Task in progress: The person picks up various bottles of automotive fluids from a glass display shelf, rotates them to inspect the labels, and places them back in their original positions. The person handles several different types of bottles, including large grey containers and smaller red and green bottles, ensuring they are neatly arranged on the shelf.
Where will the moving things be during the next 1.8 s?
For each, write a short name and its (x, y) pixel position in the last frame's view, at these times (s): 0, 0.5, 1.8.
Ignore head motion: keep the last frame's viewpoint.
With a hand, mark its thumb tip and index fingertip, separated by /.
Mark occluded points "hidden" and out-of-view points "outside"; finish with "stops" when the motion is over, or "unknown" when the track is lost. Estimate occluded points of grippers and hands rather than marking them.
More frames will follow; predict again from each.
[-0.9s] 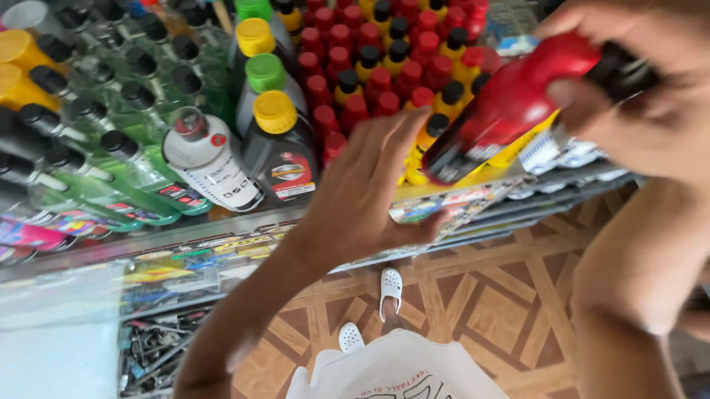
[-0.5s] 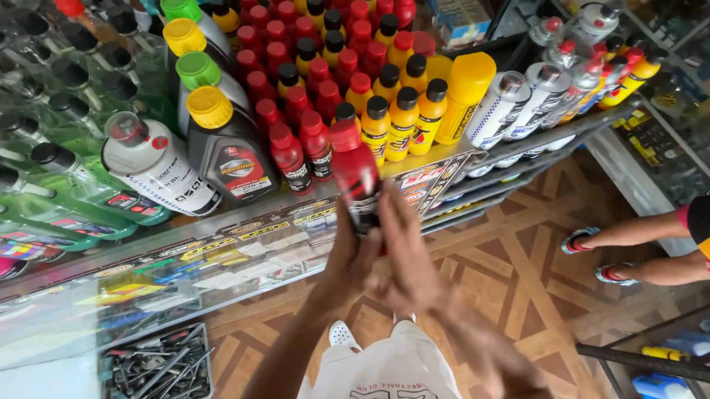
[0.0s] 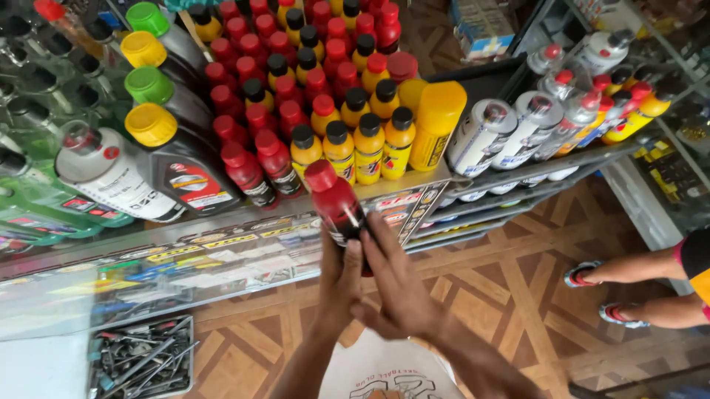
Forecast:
small red bottle with black label: (339, 211) (432, 186) (349, 194)
left hand: (357, 245)/(347, 208) (439, 212)/(426, 180) (346, 217)/(355, 182)
right hand: (357, 297)/(368, 229) (446, 276)/(457, 212) (345, 243)/(375, 160)

